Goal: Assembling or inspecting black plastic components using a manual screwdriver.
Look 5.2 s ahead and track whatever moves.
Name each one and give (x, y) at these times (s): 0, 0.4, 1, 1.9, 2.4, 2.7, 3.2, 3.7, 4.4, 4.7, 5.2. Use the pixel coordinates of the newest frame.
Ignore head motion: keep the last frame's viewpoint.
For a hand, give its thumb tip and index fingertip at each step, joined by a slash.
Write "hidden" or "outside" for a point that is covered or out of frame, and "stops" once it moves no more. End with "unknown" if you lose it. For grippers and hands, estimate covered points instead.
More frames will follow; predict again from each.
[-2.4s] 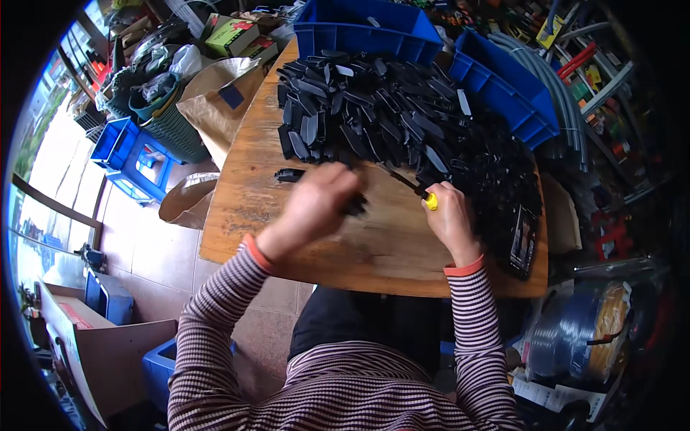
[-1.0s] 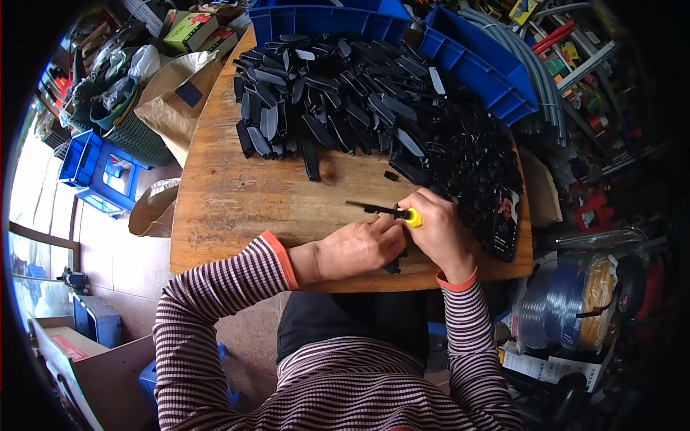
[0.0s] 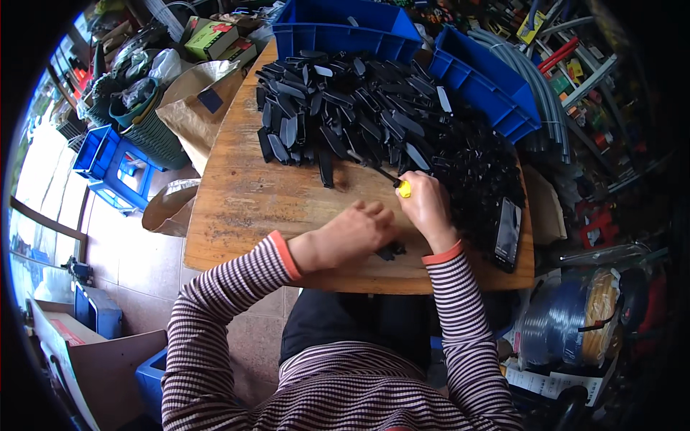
yellow-handled screwdriver: (402, 187) (398, 198) (402, 191) (445, 228) (420, 234) (419, 240) (479, 202) (446, 219) (423, 239) (432, 230) (420, 225)
black plastic shell: (390, 250) (348, 205) (348, 205) (348, 205) (348, 205) (348, 205) (348, 205) (348, 205) hidden hidden hidden
black plastic shell: (326, 168) (329, 175) (390, 239) (405, 249) (404, 266) (405, 263) (409, 241) (404, 264) hidden hidden hidden
left hand: (372, 242)/(389, 232) (319, 168)/(343, 161) (378, 234)/(388, 223) (385, 268)/(404, 243) (388, 276)/(406, 261) (391, 277)/(407, 261) (394, 275)/(410, 260) (394, 254)/(409, 246) (352, 44)/(358, 29) (368, 67)/(388, 46) (321, 171)/(339, 161)
right hand: (398, 189)/(405, 182) (395, 201)/(399, 189) (401, 196)/(406, 187) (429, 220)/(437, 216) (417, 232)/(420, 223) (419, 234)/(418, 228) (455, 184)/(453, 183) (441, 211)/(446, 206) (424, 236)/(424, 226) (426, 232)/(431, 221) (417, 224)/(423, 216)

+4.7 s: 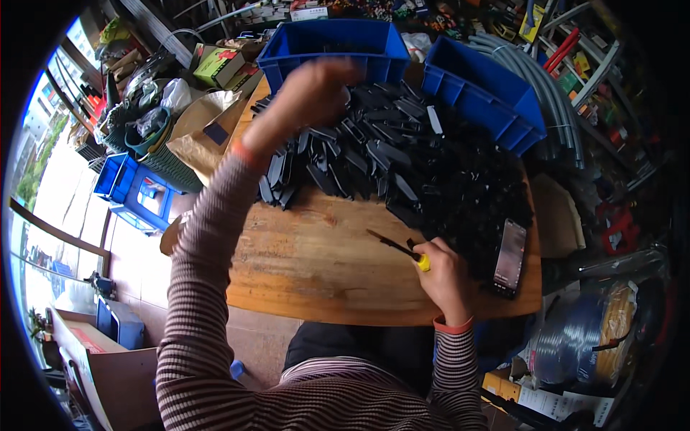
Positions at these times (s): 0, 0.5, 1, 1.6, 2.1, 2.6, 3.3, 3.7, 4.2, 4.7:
yellow-handled screwdriver: (422, 261) (409, 256) (409, 236) (422, 253) (421, 258) (400, 263) (491, 231) (480, 218) (437, 235) (439, 255)
black plastic shell: hidden (320, 202) (379, 278) (379, 253) (389, 255) (391, 253) (390, 256) (392, 249) hidden hidden
left hand: (342, 98)/(358, 73) (305, 209)/(322, 198) (367, 275)/(386, 267) (366, 290)/(385, 280) (373, 294)/(392, 282) (371, 300)/(386, 287) (369, 294)/(388, 282) (377, 288)/(398, 278) (375, 221)/(392, 199) (382, 217)/(399, 206)
right hand: (416, 262)/(420, 251) (405, 256)/(412, 247) (403, 240)/(412, 233) (409, 249)/(419, 242) (406, 251)/(413, 246) (397, 254)/(399, 248) (452, 207)/(456, 210) (455, 203)/(459, 208) (430, 237)/(437, 228) (421, 256)/(427, 246)

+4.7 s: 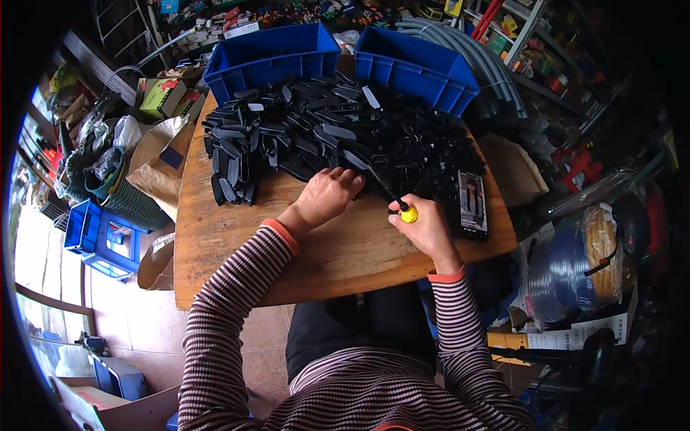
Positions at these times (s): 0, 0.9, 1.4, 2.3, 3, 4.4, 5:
yellow-handled screwdriver: (408, 212) (401, 212) (383, 221) (399, 182) (373, 196) (360, 232) (392, 175)
black plastic shell: hidden hidden hidden hidden (313, 203) (348, 228) (350, 228)
left hand: (347, 192)/(360, 178) (355, 256)/(369, 245) (357, 266)/(368, 253) (366, 261)/(375, 248) (298, 199)/(308, 189) (350, 274)/(360, 260) (353, 266)/(364, 251)
right hand: (391, 217)/(394, 207) (383, 210)/(389, 203) (372, 221)/(375, 213) (380, 186)/(385, 179) (367, 202)/(374, 196) (355, 229)/(354, 221) (365, 182)/(371, 180)

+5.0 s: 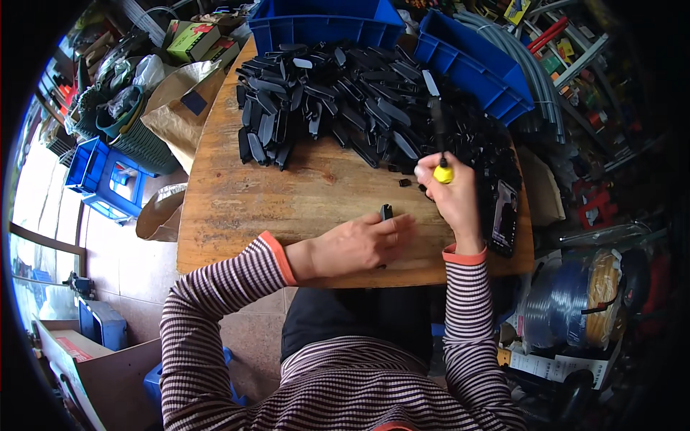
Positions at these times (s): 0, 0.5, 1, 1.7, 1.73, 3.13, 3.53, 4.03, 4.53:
yellow-handled screwdriver: (443, 171) (407, 179) (436, 206) (425, 210) (422, 210) (443, 184) (422, 184) (450, 220) (440, 216)
black plastic shell: hidden hidden (356, 179) (395, 243) (395, 244) (388, 228) (389, 225) (398, 229) hidden
left hand: (380, 256)/(395, 243) (355, 164)/(370, 150) (342, 173)/(360, 165) (370, 237)/(386, 231) (372, 236)/(387, 230) (369, 267)/(392, 250) (373, 264)/(388, 252) (379, 216)/(403, 207) (357, 34)/(375, 22)
right hand: (413, 171)/(420, 171) (403, 183)/(414, 176) (421, 202)/(429, 200) (411, 205)/(419, 198) (408, 205)/(416, 199) (424, 171)/(424, 173) (403, 174)/(407, 177) (442, 213)/(446, 203) (438, 216)/(441, 205)

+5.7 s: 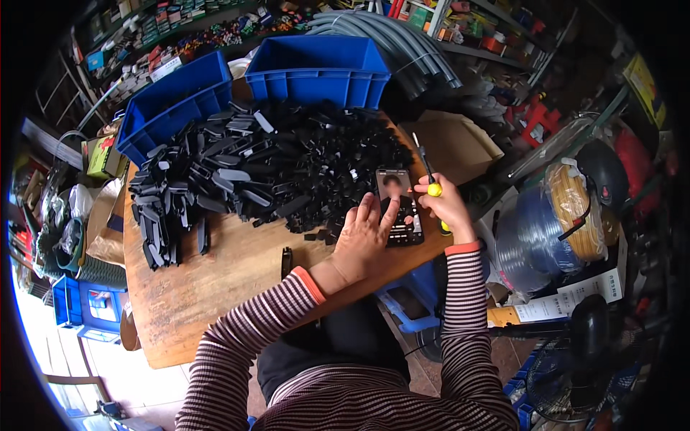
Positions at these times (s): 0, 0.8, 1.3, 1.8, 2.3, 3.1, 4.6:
yellow-handled screwdriver: (433, 187) (436, 189) (436, 188) (435, 188) (333, 233) (295, 233) (281, 228)
left hand: (391, 248)/(393, 196) (388, 250)/(390, 195) (391, 248)/(390, 195) (362, 254)/(373, 215) (274, 283)/(292, 270) (287, 295)/(299, 277) (287, 298)/(299, 278)
right hand: (421, 196)/(421, 181) (421, 200)/(419, 187) (422, 198)/(421, 187) (424, 199)/(424, 188) (331, 231)/(331, 224) (295, 235)/(298, 227) (277, 234)/(274, 225)

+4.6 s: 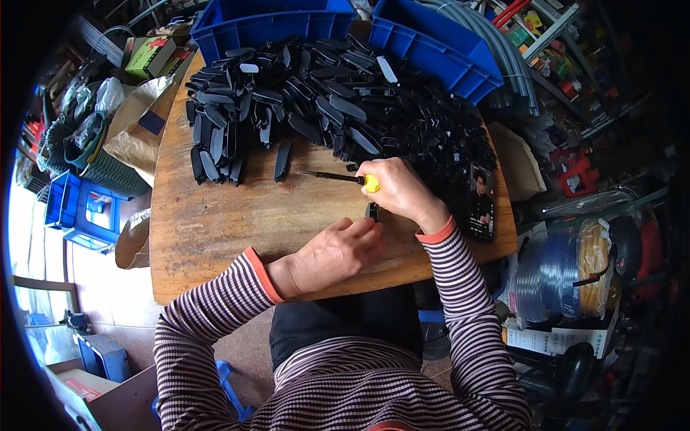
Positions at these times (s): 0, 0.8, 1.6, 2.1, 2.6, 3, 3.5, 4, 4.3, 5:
yellow-handled screwdriver: (369, 182) (373, 184) (386, 230) (395, 227) (403, 174) (374, 172) (354, 175) (379, 183) (377, 182) (401, 180)
black plastic shell: (282, 161) (282, 161) (282, 161) (282, 161) (282, 161) (282, 161) (292, 167) (340, 222) (334, 223) (354, 235)
left hand: (355, 257)/(376, 241) (358, 257)/(373, 243) (357, 266)/(375, 248) (354, 267)/(377, 243) (360, 264)/(377, 244) (358, 247)/(381, 233) (283, 179)/(283, 161) (316, 223)/(335, 208) (324, 228)/(349, 217) (350, 233)/(357, 206)
right hand: (362, 187)/(363, 177) (370, 186)/(370, 176) (383, 214)/(381, 211) (385, 223)/(382, 215) (376, 163)/(384, 172) (362, 168)/(368, 163) (355, 178)/(356, 172) (372, 189)/(376, 181) (367, 186)/(376, 177) (391, 182)/(395, 172)

